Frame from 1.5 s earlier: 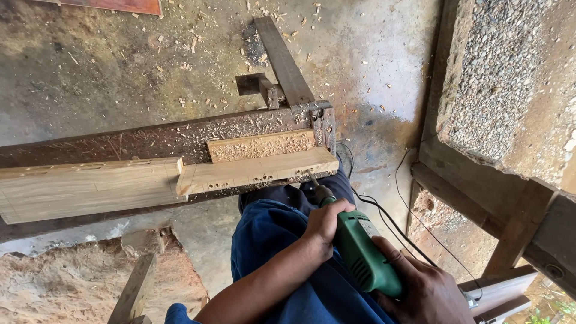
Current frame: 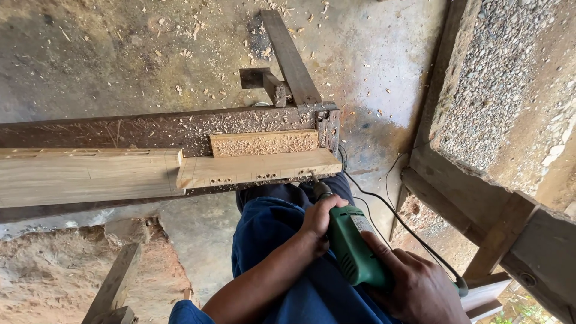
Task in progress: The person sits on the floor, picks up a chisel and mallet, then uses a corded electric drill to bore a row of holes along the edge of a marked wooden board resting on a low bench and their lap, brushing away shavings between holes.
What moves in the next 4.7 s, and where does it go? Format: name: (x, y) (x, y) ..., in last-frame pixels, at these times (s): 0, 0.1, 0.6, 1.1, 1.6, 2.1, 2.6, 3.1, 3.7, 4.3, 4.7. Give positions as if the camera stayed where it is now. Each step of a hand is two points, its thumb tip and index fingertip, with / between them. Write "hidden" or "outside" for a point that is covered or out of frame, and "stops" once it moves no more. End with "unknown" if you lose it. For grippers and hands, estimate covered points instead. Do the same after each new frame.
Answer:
green corded electric drill: (356, 245) (356, 245) (359, 248) (361, 246) (359, 247) (402, 250) (403, 245) (365, 247) (361, 242) (360, 240) (355, 246)
left hand: (340, 198)/(348, 206) (341, 199)/(348, 209) (344, 203)/(348, 210) (347, 202)/(349, 210) (343, 200)/(347, 211) (320, 182)/(305, 148) (347, 172)/(365, 195) (342, 183)/(343, 196) (339, 180)/(340, 192) (337, 178)/(339, 190) (340, 194)/(349, 198)
right hand: (386, 288)/(362, 225) (387, 290)/(362, 226) (385, 285)/(370, 233) (383, 283)/(376, 233) (379, 284)/(372, 230) (425, 297)/(433, 255) (419, 286)/(444, 244) (388, 298)/(388, 243) (385, 290)/(382, 236) (384, 289)/(381, 233) (379, 286)/(370, 228)

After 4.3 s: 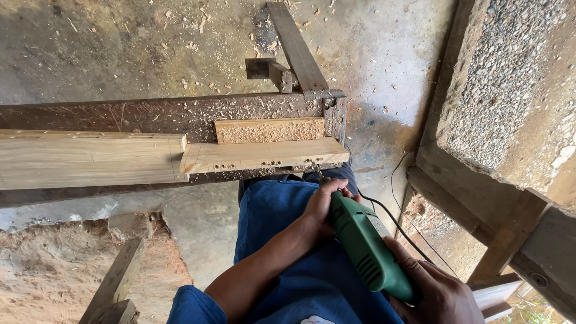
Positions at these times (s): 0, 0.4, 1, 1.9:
green corded electric drill: (365, 243) (361, 249) (359, 243) (354, 237)
left hand: (343, 180)/(345, 191) (347, 196)/(355, 201) (343, 194)/(353, 199) (336, 189)/(346, 194)
right hand: (389, 294)/(389, 237) (384, 290)/(377, 231) (390, 287)/(375, 228) (382, 279)/(362, 218)

